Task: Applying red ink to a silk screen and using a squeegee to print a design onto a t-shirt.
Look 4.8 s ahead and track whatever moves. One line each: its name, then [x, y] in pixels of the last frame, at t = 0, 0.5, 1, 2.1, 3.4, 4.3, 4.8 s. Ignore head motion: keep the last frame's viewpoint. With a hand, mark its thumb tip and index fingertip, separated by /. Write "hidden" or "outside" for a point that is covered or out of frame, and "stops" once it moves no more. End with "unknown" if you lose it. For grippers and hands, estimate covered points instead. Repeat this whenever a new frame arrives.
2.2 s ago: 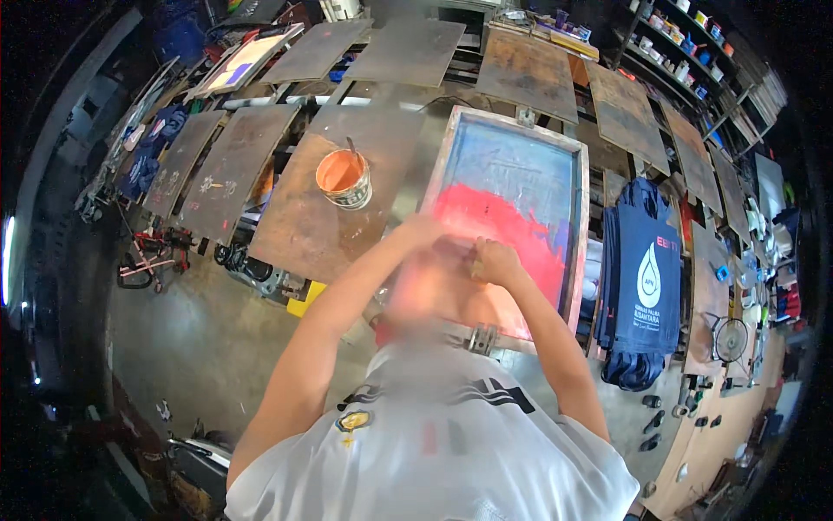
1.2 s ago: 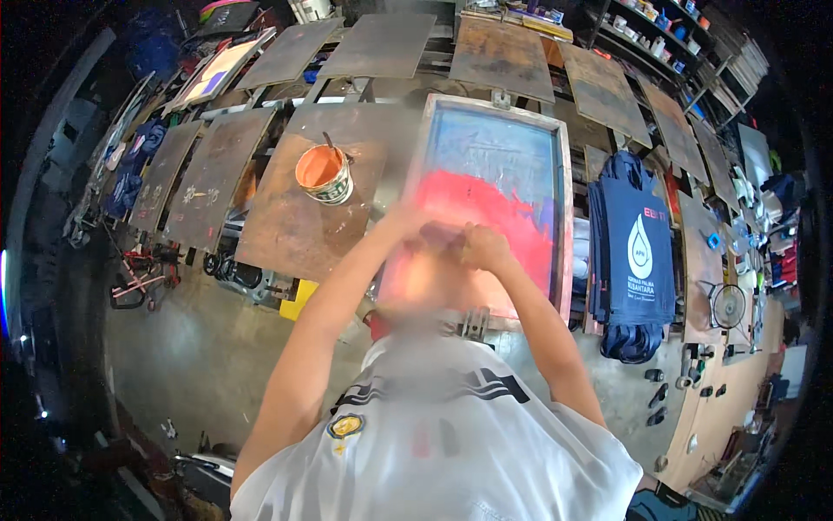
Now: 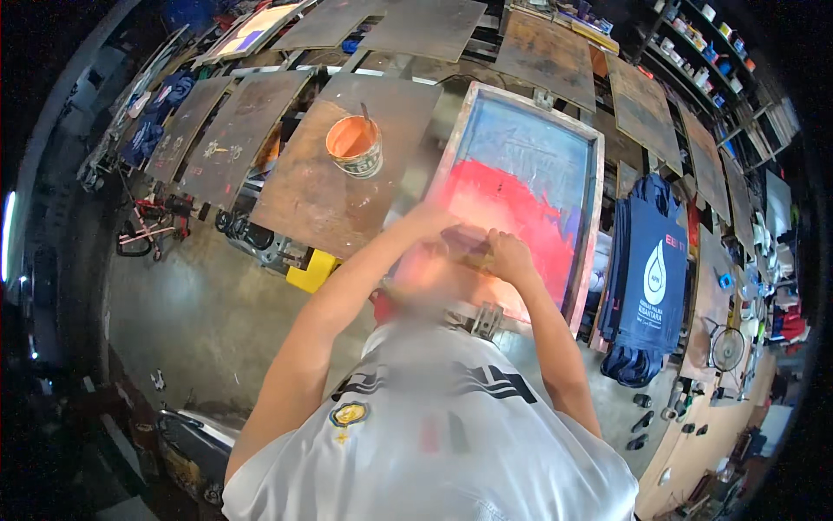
wooden-handled squeegee: [467, 245] [466, 234] [462, 231] [489, 215] [467, 234] [437, 256] [439, 252]
left hand: [442, 249]/[452, 225] [444, 244]/[454, 217] [441, 240]/[441, 212] [467, 207]/[481, 186] [447, 236]/[453, 214] [417, 259]/[422, 239] [420, 255]/[427, 234]
right hand: [483, 261]/[493, 239] [479, 249]/[494, 233] [477, 240]/[490, 224] [507, 227]/[516, 220] [485, 242]/[497, 233] [461, 268]/[465, 253] [464, 258]/[467, 246]

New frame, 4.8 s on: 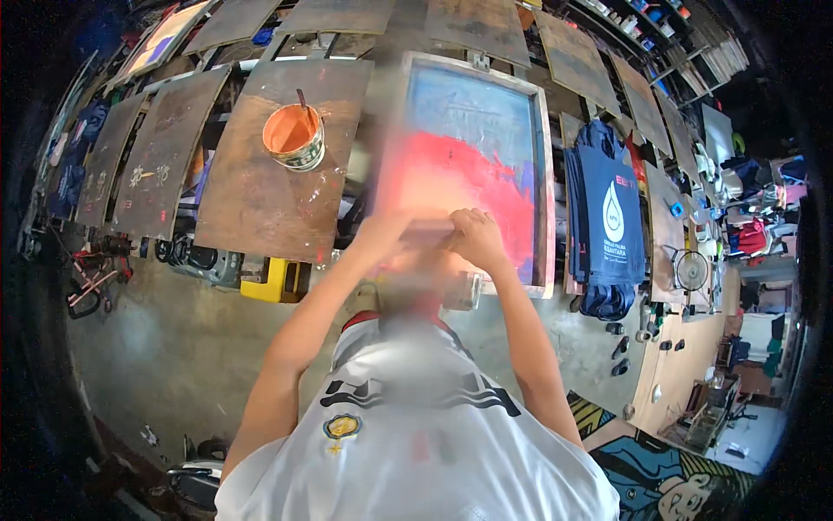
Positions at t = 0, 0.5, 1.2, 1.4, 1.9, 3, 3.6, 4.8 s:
wooden-handled squeegee: [428, 234] [434, 209] [432, 205] [433, 205] [419, 220] [448, 235] [475, 246] [454, 243]
left hand: [409, 241]/[413, 218] [413, 211]/[423, 186] [411, 209]/[419, 184] [413, 207]/[422, 184] [407, 242]/[399, 223] [441, 257]/[431, 241] [487, 274]/[475, 264] [474, 268]/[449, 252]
right hand: [455, 235]/[457, 222] [458, 225]/[464, 208] [453, 226]/[456, 203] [456, 218]/[466, 203] [445, 212]/[438, 197] [469, 215]/[461, 210] [486, 218]/[477, 216] [459, 212]/[448, 211]

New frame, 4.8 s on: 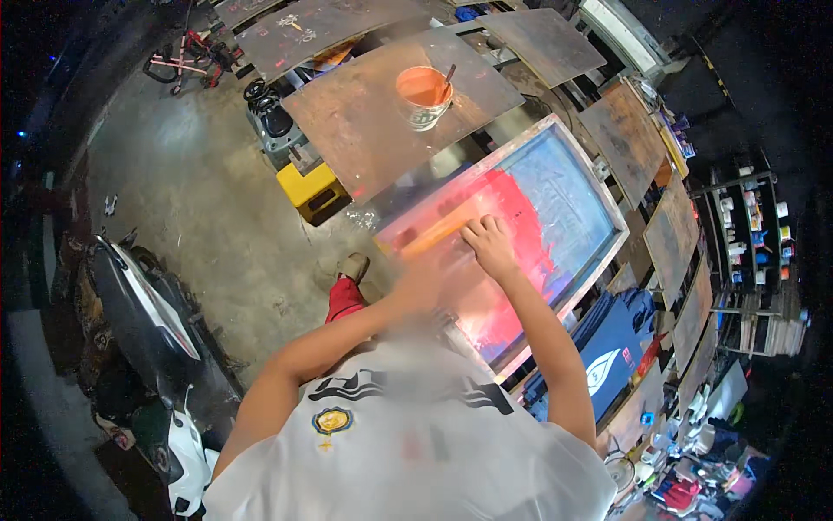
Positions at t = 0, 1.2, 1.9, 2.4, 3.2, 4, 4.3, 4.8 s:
wooden-handled squeegee: [450, 258] [440, 258] [446, 244] [455, 255] [462, 247] [447, 259] [454, 269] [513, 282]
left hand: [447, 288]/[441, 259] [400, 245]/[425, 231] [407, 234]/[430, 223] [434, 236]/[450, 223] [442, 227]/[460, 217] [420, 243]/[436, 229] [429, 254]/[445, 238] [505, 263]/[529, 259]
right hand: [475, 242]/[468, 234] [447, 284]/[454, 268] [453, 271]/[461, 260] [476, 274]/[476, 271] [479, 275]/[480, 273] [463, 285]/[465, 278] [467, 294]/[472, 287] [503, 304]/[523, 297]

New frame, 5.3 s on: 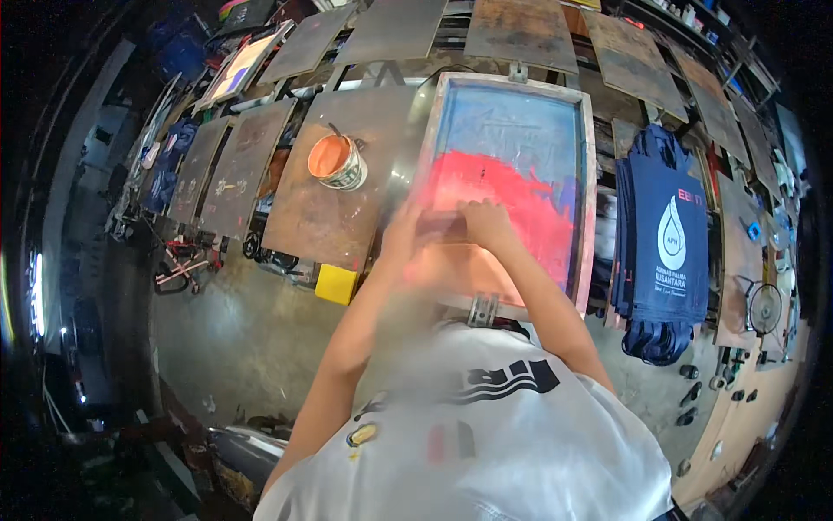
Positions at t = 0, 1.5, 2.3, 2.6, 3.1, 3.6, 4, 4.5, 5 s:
wooden-handled squeegee: [441, 227] [432, 224] [488, 216] [448, 223] [488, 240] [440, 221] [467, 218] [436, 209] [431, 244]
left hand: [442, 232]/[430, 211] [429, 231]/[411, 211] [475, 212]/[472, 189] [438, 216]/[439, 194] [473, 230]/[477, 210] [433, 212]/[431, 189] [450, 213]/[460, 188] [416, 213]/[416, 200] [410, 253]/[406, 240]
right hand: [466, 224]/[470, 210] [457, 224]/[456, 211] [488, 225]/[511, 220] [466, 235]/[476, 221] [486, 260]/[503, 250] [442, 246]/[457, 229] [476, 238]/[485, 225] [465, 217]/[463, 210] [462, 244]/[459, 240]

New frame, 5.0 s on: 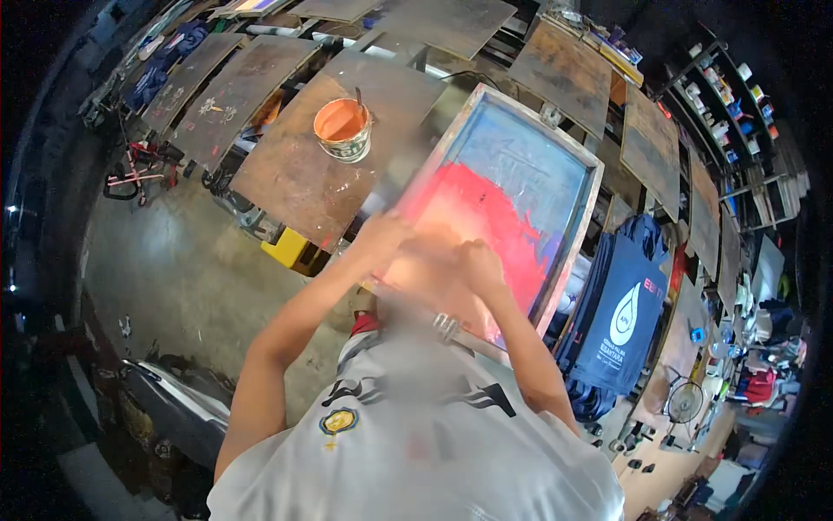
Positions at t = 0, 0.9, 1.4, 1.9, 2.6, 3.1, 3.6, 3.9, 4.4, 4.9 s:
wooden-handled squeegee: [431, 253] [423, 259] [445, 234] [449, 226] [434, 261] [432, 264] [423, 296] [449, 249] [422, 294] [436, 273]
left hand: [406, 255]/[406, 240] [397, 260]/[404, 240] [419, 238]/[442, 211] [430, 225]/[440, 198] [400, 286]/[410, 265] [396, 282]/[406, 262] [397, 296]/[407, 277] [422, 246]/[426, 235] [397, 293]/[401, 276] [414, 277]/[418, 259]
right hand: [461, 264]/[459, 258] [446, 273]/[452, 267] [448, 269]/[470, 244] [462, 248]/[474, 235] [447, 293]/[454, 273] [439, 290]/[450, 278] [451, 311]/[456, 304] [473, 273]/[476, 267] [453, 305]/[455, 294] [468, 278]/[467, 270]

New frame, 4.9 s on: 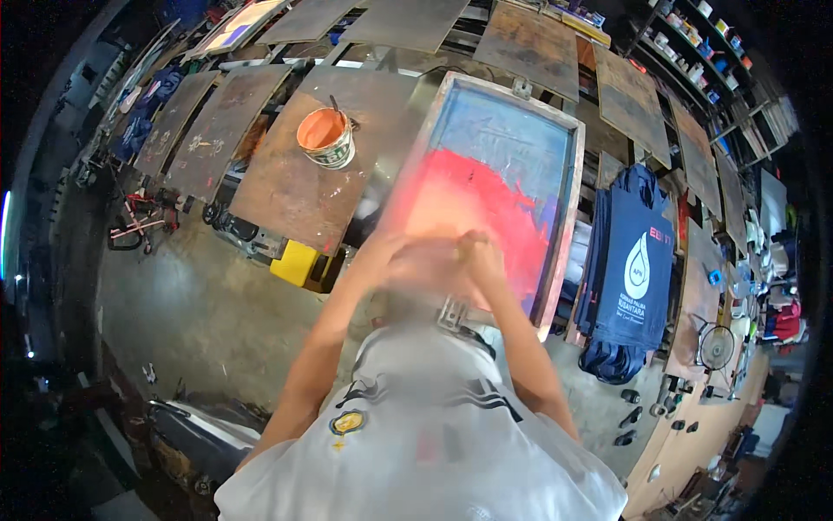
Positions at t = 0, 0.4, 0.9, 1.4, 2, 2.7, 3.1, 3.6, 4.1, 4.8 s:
wooden-handled squeegee: [429, 254] [426, 281] [431, 235] [413, 253] [393, 251] [417, 245] [420, 253] [442, 275] [438, 251] [466, 268]
left hand: [408, 260]/[409, 242] [400, 280]/[399, 261] [414, 218]/[422, 201] [387, 261]/[390, 233] [367, 252]/[380, 230] [395, 246]/[398, 226] [404, 262]/[401, 238] [414, 277]/[417, 254] [422, 269]/[412, 248] [443, 272]/[448, 252]
right hand: [463, 255]/[461, 248] [449, 289]/[455, 277] [438, 261]/[451, 250] [433, 277]/[443, 257] [411, 273]/[425, 258] [437, 267]/[451, 252] [446, 270]/[450, 250] [466, 282]/[471, 270] [465, 243]/[463, 233] [482, 288]/[492, 273]

